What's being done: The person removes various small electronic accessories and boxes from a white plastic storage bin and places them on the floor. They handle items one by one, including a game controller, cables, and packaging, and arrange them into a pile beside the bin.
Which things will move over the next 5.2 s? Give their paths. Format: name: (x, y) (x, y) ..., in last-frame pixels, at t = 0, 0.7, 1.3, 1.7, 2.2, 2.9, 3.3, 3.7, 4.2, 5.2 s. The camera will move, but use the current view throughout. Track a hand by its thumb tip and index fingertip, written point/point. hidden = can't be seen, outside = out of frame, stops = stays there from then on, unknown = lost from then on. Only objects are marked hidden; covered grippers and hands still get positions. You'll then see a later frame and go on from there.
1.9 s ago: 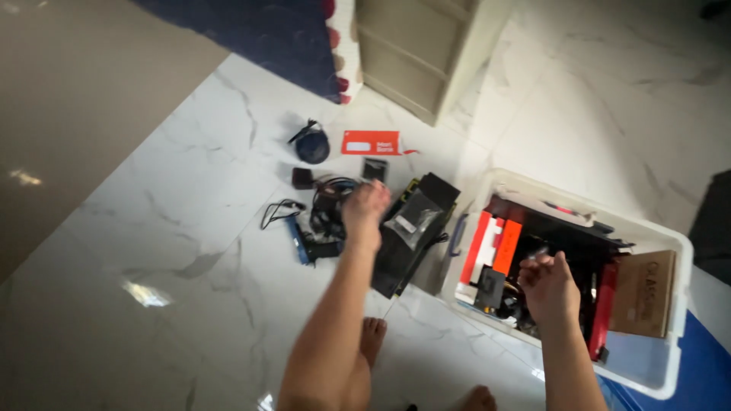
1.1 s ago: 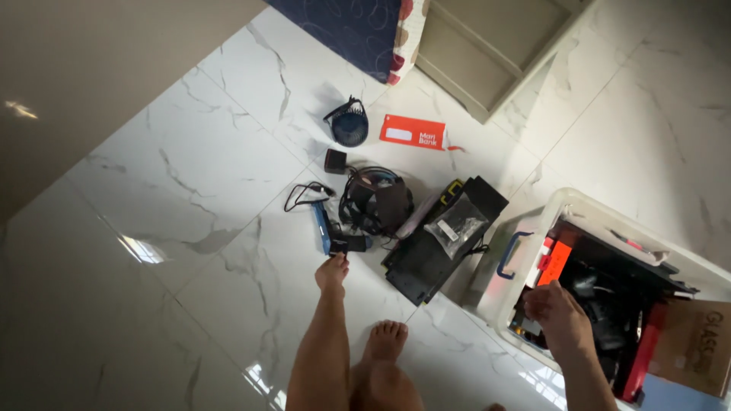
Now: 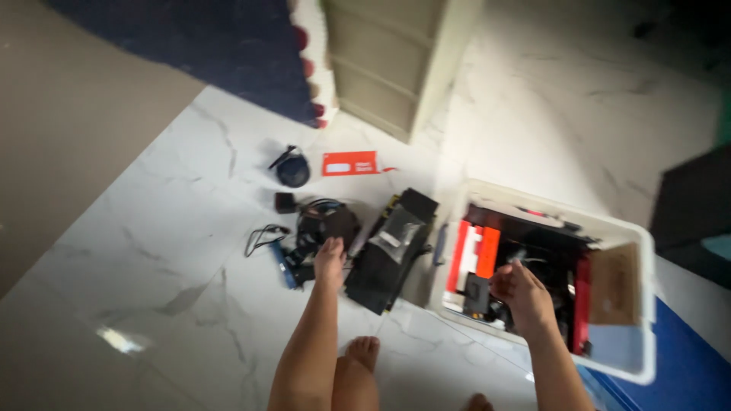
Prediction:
small black and white card pack: hidden hidden hidden hidden hidden (531, 221) (493, 239) (471, 261) (465, 254) (396, 156)
left hand: (338, 239)/(332, 235) (441, 244)/(443, 236) (452, 251)/(452, 244) (453, 251)/(455, 246) (450, 256)/(451, 250) (445, 247)/(445, 242) (449, 252)/(445, 243) (465, 258)/(464, 259) (462, 254)/(462, 255) (369, 233)/(368, 222)
right hand: (517, 263)/(505, 275) (520, 275)/(512, 280) (491, 331)/(498, 314) (490, 343)/(490, 329) (494, 266)/(512, 246) (510, 212)/(515, 209) (505, 243)/(507, 238) (485, 269)/(491, 264) (482, 271)/(476, 266) (407, 167)/(403, 167)

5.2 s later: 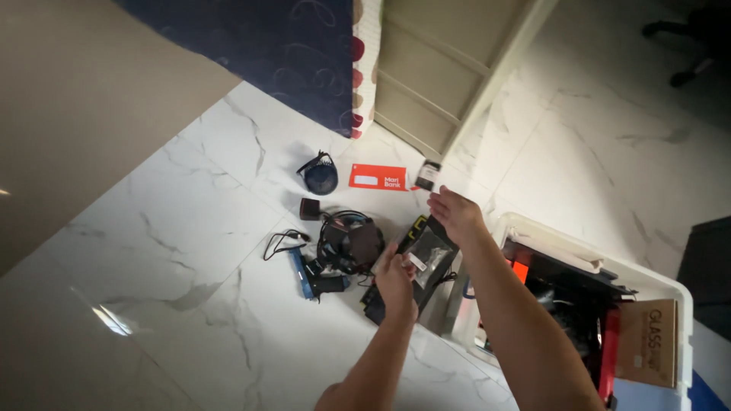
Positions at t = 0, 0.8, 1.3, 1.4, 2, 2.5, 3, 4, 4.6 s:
small black and white card pack: (428, 175) (357, 189) stops
black charger box: (497, 333) (497, 333) (497, 333) (497, 333) (497, 333) (492, 331) (496, 328) (557, 316) (539, 280)
left hand: (399, 257)/(398, 244) (417, 259)/(418, 251) (469, 277)/(470, 266) (477, 284)/(479, 272) (489, 293)/(488, 282) (474, 286)/(475, 277) (475, 283)/(474, 274) (497, 300)/(493, 292) (490, 291)/(487, 281)
right hand: (444, 191)/(439, 189) (476, 231)/(470, 226) (571, 333)/(563, 322) (579, 330)/(572, 320) (571, 327)/(567, 321) (486, 326)/(484, 319) (474, 328)/(480, 327) (613, 322)/(604, 318) (627, 319)/(624, 312)

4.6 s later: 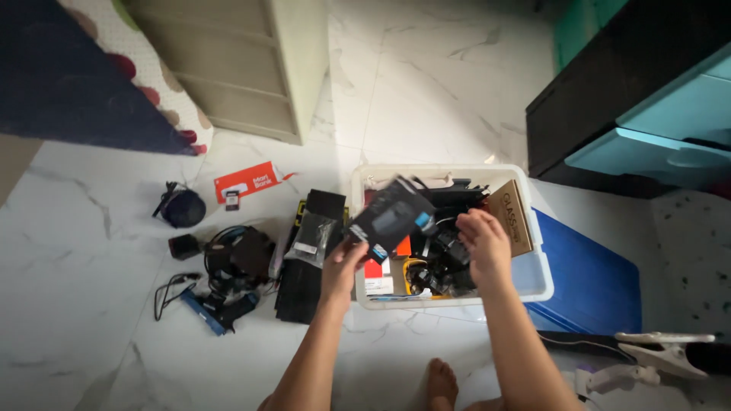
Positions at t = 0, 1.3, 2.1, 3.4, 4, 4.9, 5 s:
black charger box: (389, 219) (285, 204) (217, 172) (179, 157) stops
black and orange gaming mouse box: (403, 245) (403, 245) (403, 245) (403, 245) (398, 225) (407, 220) (414, 218)
left hand: (362, 245)/(362, 236) (271, 239)/(273, 238) (274, 247)/(270, 239) (341, 236)/(337, 229) (353, 243)/(347, 229) stops
right hand: (476, 217)/(474, 211) (413, 226)/(403, 228) (395, 238)/(388, 242) (426, 237)/(422, 238) (394, 255)/(412, 251) (402, 246)/(419, 248) (411, 244)/(427, 247)

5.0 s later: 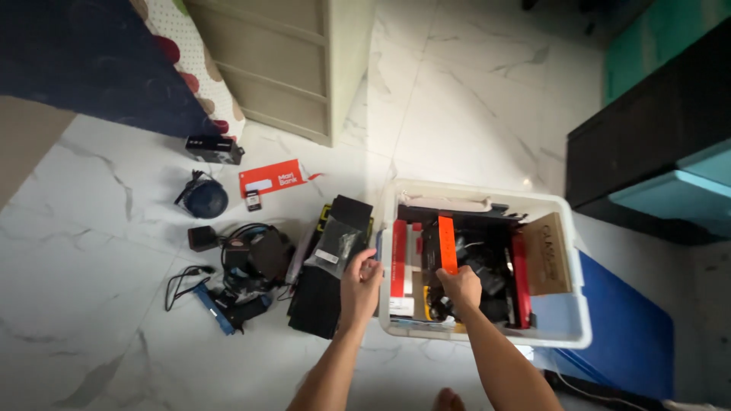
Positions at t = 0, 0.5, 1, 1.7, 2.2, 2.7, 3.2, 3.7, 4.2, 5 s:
black and orange gaming mouse box: (447, 244) (451, 228) (384, 225) (278, 212) (285, 202) stops
left hand: (382, 266)/(376, 251) (402, 264)/(408, 260) (360, 262)/(363, 258) (272, 241)/(276, 240) (271, 233)/(283, 241) (286, 235)/(291, 233) (369, 274)/(367, 263) (366, 261)/(370, 254) (362, 263)/(365, 256) (367, 256)/(371, 251)
right hand: (440, 272)/(456, 276) (470, 277)/(454, 276) (417, 268)/(409, 267) (425, 268)/(416, 265) (419, 275)/(412, 275) (422, 275)/(414, 274) (435, 276)/(430, 271) (441, 281)/(440, 277) (415, 270)/(423, 260) (420, 251)/(422, 243)

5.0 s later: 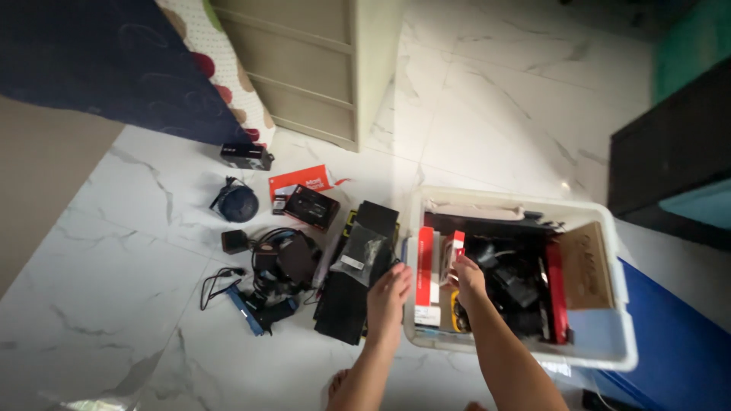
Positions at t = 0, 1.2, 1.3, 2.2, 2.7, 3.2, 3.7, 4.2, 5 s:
red and white adapter box: (453, 257) (454, 276) (451, 274) (467, 255) (449, 272) (437, 260) (426, 255) (365, 197) (308, 211)
left hand: (399, 271)/(403, 265) (429, 288)/(432, 281) (427, 285)/(431, 281) (425, 290)/(408, 261) (427, 285)/(428, 293) (419, 278)/(425, 279) (410, 277)/(416, 281) (345, 279)/(350, 274) (342, 273)/(347, 268)
right hand: (453, 263)/(454, 255) (516, 282)/(502, 277) (512, 282)/(501, 278) (507, 281)/(492, 276) (491, 284)/(479, 274) (485, 287)/(474, 282) (452, 287)/(443, 290) (378, 226)/(373, 229) (373, 237)/(372, 247)

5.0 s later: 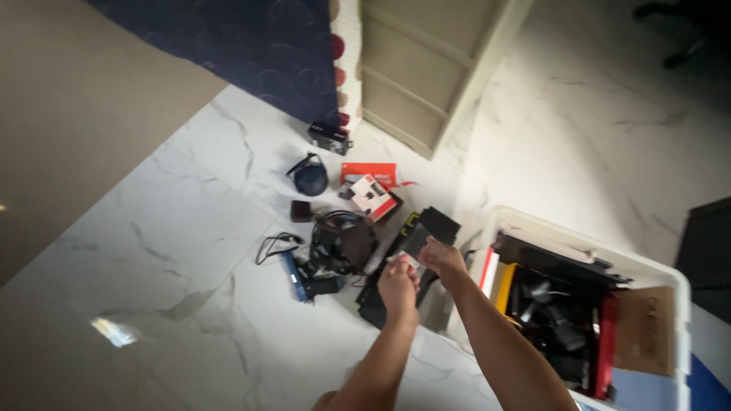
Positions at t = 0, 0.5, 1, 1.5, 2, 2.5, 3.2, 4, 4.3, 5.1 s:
white USB hub box: (492, 274) (492, 274) (492, 274) (492, 274) (492, 274) (499, 283) (516, 282) (633, 296) (625, 287) (609, 282)
left hand: (404, 261)/(409, 258) (433, 264)/(437, 265) (450, 279)/(455, 271) (457, 285)/(462, 277) (454, 282)/(458, 273) (452, 284)/(456, 276) (456, 283)/(460, 275) (531, 318)/(524, 314) (526, 310)/(522, 305) (518, 306)/(516, 301)
right hand: (431, 238)/(426, 248) (527, 287)/(511, 284) (540, 317)/(531, 311) (496, 310)/(499, 308) (473, 327)/(469, 318) (475, 319)/(479, 307) (492, 314)/(487, 305) (572, 345)/(580, 340) (566, 337)/(571, 332) (560, 333)/(565, 330)

